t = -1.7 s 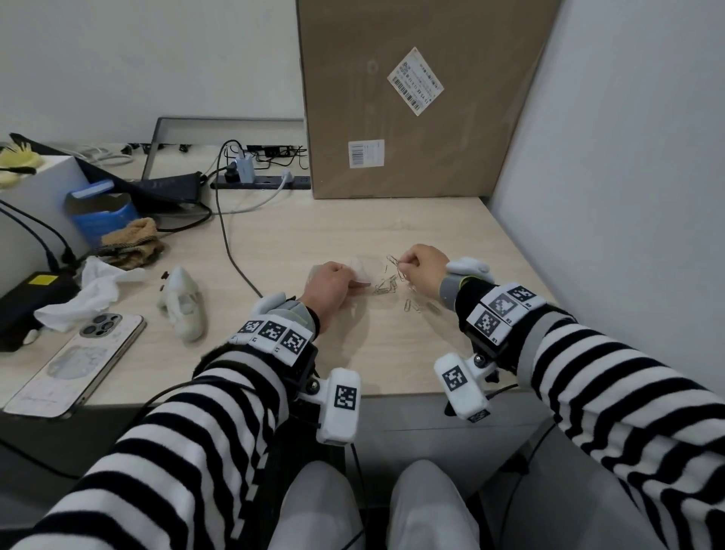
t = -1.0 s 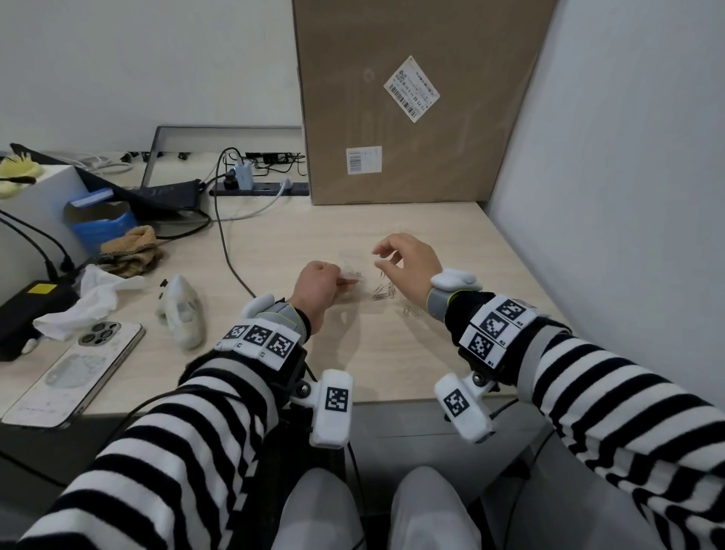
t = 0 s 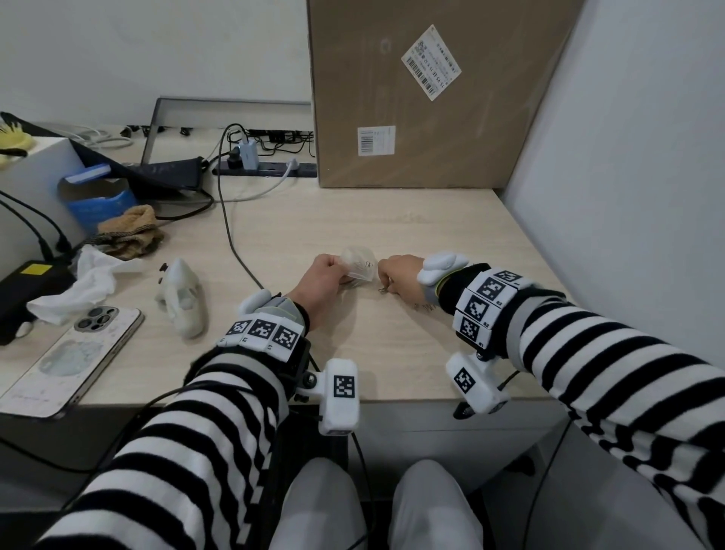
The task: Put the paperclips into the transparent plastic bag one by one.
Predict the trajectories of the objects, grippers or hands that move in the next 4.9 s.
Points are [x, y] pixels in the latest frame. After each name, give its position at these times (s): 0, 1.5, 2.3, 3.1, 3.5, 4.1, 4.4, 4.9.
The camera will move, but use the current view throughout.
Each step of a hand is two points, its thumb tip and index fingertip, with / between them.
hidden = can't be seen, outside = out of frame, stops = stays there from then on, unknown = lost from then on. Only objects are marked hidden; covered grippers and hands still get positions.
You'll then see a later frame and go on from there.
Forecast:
transparent plastic bag: [359, 265] [370, 278] [356, 265] [357, 270] [356, 271] [357, 273] [357, 273] [366, 271]
small bunch of metal paperclips: [383, 287] [374, 254] hidden hidden hidden hidden hidden hidden
small bunch of metal paperclips: hidden hidden [413, 302] [413, 302] [413, 302] [399, 295] [396, 297] [406, 252]
left hand: [351, 271]/[348, 273] [363, 263]/[368, 269] [354, 270]/[356, 282] [344, 273]/[355, 281] [344, 276]/[347, 285] [345, 274]/[344, 275] [344, 273]/[343, 275] [357, 274]/[361, 278]
right hand: [396, 284]/[389, 287] [377, 256]/[380, 255] [405, 265]/[396, 255] [463, 274]/[461, 298] [431, 276]/[422, 281] [406, 295]/[397, 289] [408, 291]/[401, 291] [413, 258]/[410, 255]

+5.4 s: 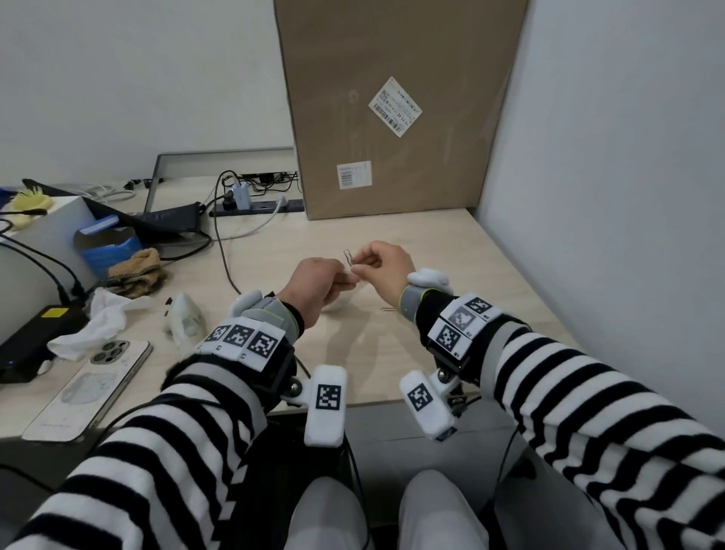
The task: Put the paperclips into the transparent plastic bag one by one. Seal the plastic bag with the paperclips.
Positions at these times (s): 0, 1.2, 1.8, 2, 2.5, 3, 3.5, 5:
transparent plastic bag: [341, 297] [336, 293] [336, 289] [332, 289] [332, 288] [332, 289] [333, 289] [400, 282]
small bunch of metal paperclips: [387, 308] [387, 308] [392, 304] [387, 304] [377, 306] [370, 307] hidden hidden
left hand: [338, 268]/[347, 271] [325, 269]/[336, 278] [323, 301]/[334, 303] [321, 300]/[331, 300] [320, 299]/[331, 297] [321, 301]/[331, 301] [323, 300]/[337, 297] [387, 237]/[397, 229]
right hand: [353, 268]/[352, 263] [425, 299]/[430, 300] [402, 307]/[403, 292] [398, 309]/[395, 296] [385, 304]/[389, 294] [385, 304]/[384, 301] [389, 309]/[388, 305] [383, 215]/[384, 222]

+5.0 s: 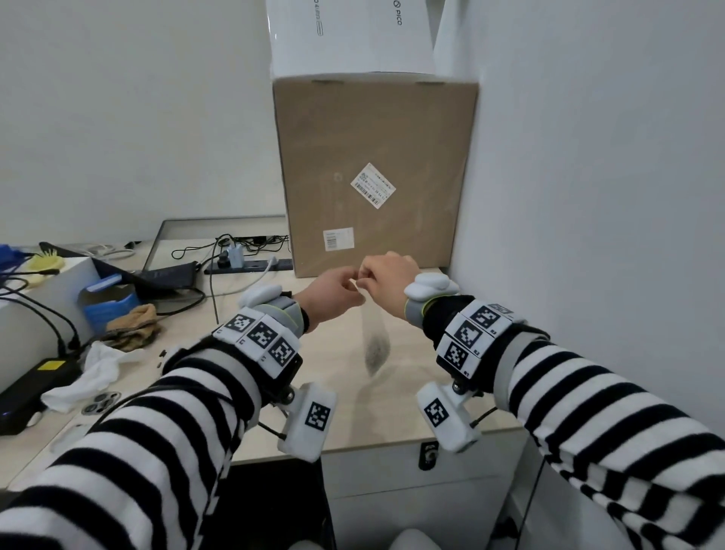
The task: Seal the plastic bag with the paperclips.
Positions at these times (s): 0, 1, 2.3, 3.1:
left hand: [362, 296]/[371, 289] [352, 304]/[350, 302] [366, 306]/[354, 293] [371, 296]/[360, 283]
right hand: [360, 277]/[361, 283] [388, 304]/[393, 303] [387, 305]/[391, 305] [389, 298]/[394, 301]

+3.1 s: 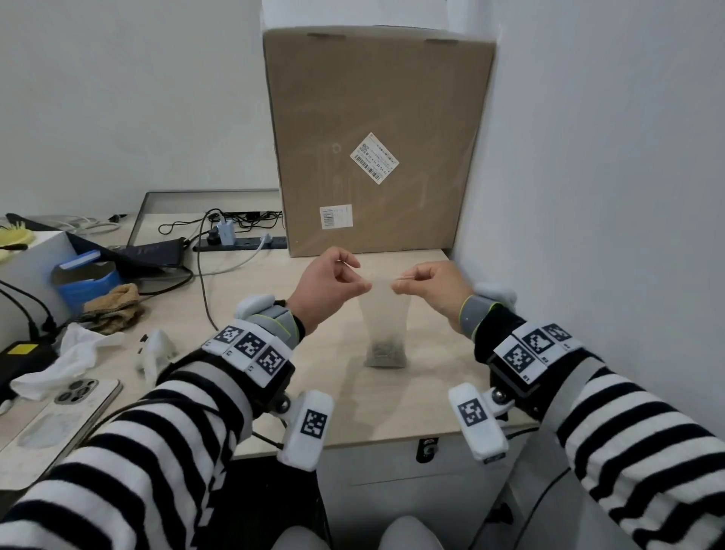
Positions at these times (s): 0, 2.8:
transparent plastic bag: [385, 324] [408, 306]
left hand: [370, 282]/[358, 267] [412, 355]/[406, 333]
right hand: [390, 284]/[396, 287] [441, 347]/[427, 332]

